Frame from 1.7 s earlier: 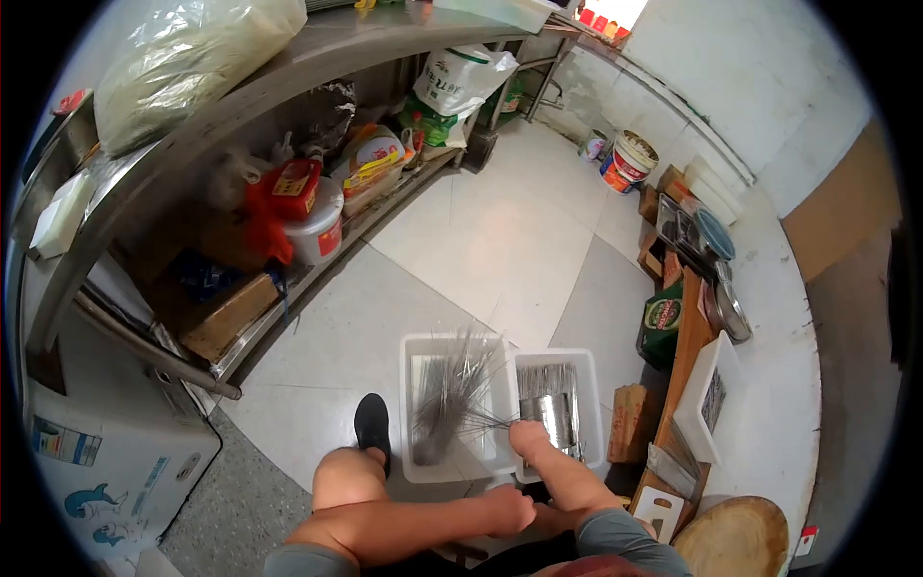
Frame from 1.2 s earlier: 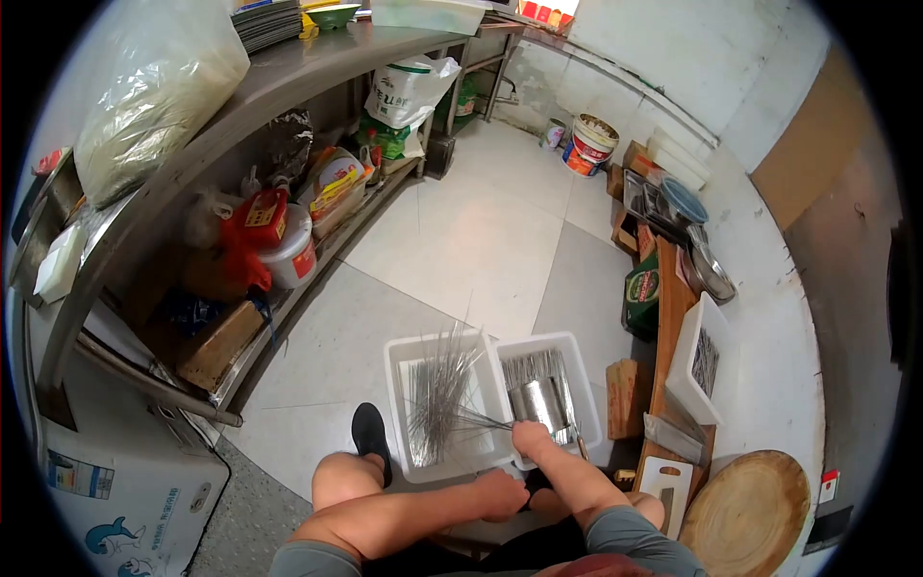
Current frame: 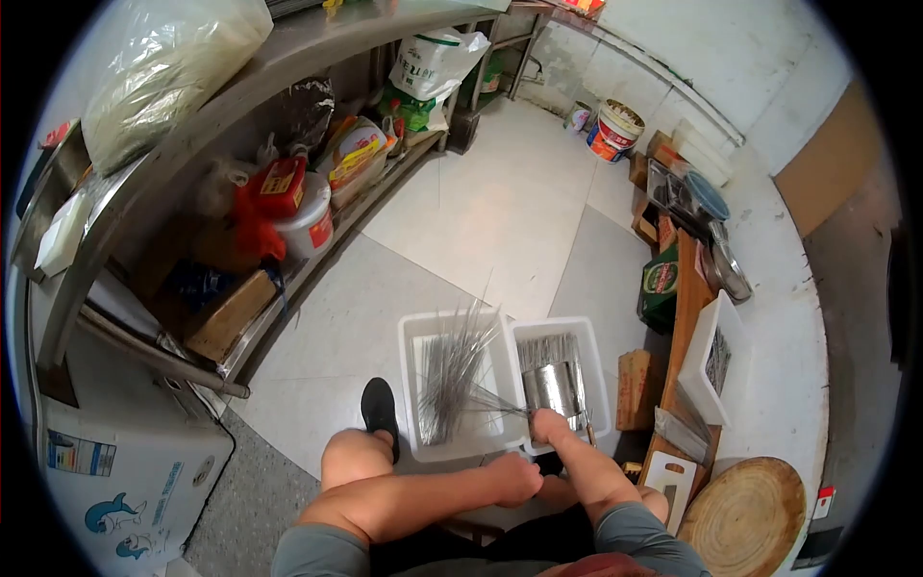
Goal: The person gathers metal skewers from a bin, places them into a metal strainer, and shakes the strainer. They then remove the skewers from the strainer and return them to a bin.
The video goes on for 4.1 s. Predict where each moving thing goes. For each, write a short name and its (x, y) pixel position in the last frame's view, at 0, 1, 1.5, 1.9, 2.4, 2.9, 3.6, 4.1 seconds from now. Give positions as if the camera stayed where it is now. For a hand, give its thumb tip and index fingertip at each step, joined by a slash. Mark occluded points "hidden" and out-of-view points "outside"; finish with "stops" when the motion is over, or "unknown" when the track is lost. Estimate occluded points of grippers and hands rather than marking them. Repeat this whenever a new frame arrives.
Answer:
small bunch of metal skewers: (503, 405) (518, 402) (532, 412) (545, 420) (550, 418) (504, 427) (460, 422) (454, 419)
left hand: (522, 489)/(521, 486) (522, 504)/(527, 500) (521, 507)/(523, 504) (522, 508)/(524, 504) (545, 498)/(542, 494) (555, 495)/(552, 491) (557, 490)/(552, 483) (557, 488)/(551, 482)
right hand: (538, 428)/(536, 423) (562, 411)/(566, 410) (566, 435)/(568, 443) (579, 448)/(576, 454) (570, 459)/(563, 459) (522, 446)/(518, 454) (474, 453)/(475, 461) (466, 447)/(465, 453)

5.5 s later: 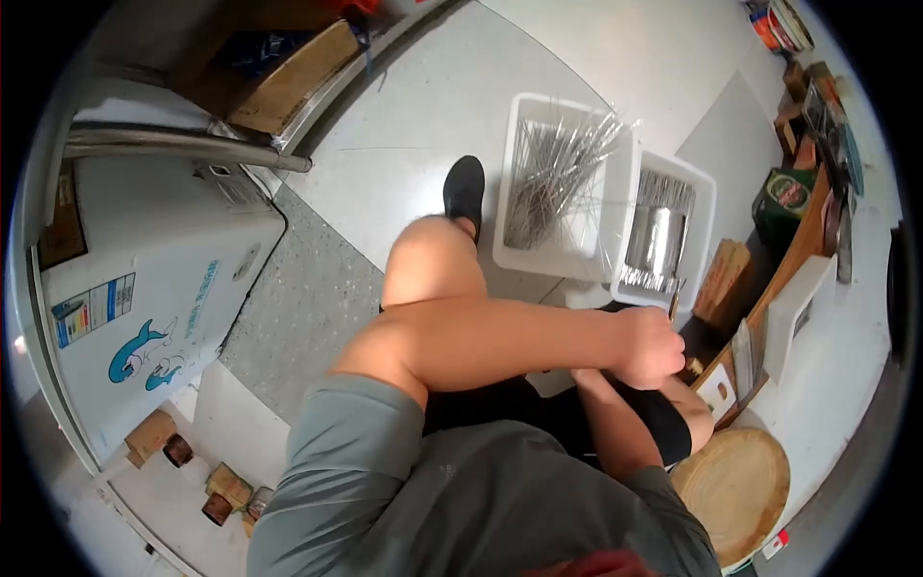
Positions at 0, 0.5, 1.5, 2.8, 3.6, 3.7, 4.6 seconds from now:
single thin metal skewer: hidden hidden hidden (615, 247) (551, 217) hidden hidden
left hand: (652, 375)/(651, 364) (635, 384)/(636, 374) (628, 351)/(623, 342) (597, 375)/(595, 373) (654, 379)/(651, 367) (653, 367)/(653, 353) (436, 130)/(435, 131)
right hand: (551, 321)/(552, 314) (591, 266)/(606, 252) (585, 246)/(590, 238) (610, 287)/(602, 291) (554, 240)/(559, 240) (563, 226)/(576, 220) (727, 379)/(736, 374)

